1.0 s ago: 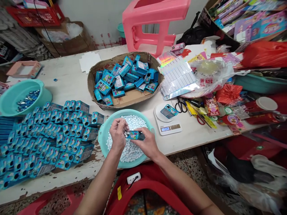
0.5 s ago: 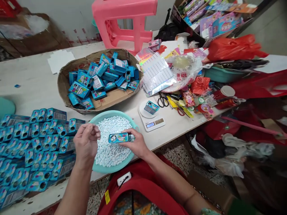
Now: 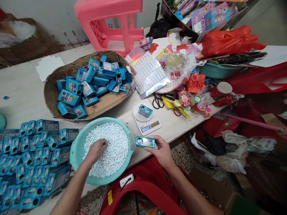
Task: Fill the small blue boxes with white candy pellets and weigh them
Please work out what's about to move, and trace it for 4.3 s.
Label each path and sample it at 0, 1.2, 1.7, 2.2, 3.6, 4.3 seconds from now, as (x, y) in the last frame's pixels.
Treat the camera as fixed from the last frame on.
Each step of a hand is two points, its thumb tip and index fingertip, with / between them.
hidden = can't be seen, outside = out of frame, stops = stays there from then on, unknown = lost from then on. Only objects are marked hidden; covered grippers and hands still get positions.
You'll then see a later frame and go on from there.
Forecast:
small blue candy box: (145, 142) (161, 126) (143, 114) (143, 114) (111, 142) (108, 136)
small blue candy box: (145, 111) (149, 111) (23, 146) (55, 125) (43, 129) (43, 129)
left hand: (108, 145)/(108, 147) (143, 111)/(149, 108) (26, 148)/(7, 147) (58, 126)/(49, 126) (74, 134)/(84, 144) (82, 126)/(91, 131)
right hand: (146, 148)/(149, 139) (161, 128)/(165, 123) (143, 121)/(153, 112) (161, 130)/(166, 126) (105, 147)/(103, 139) (103, 141)/(102, 132)

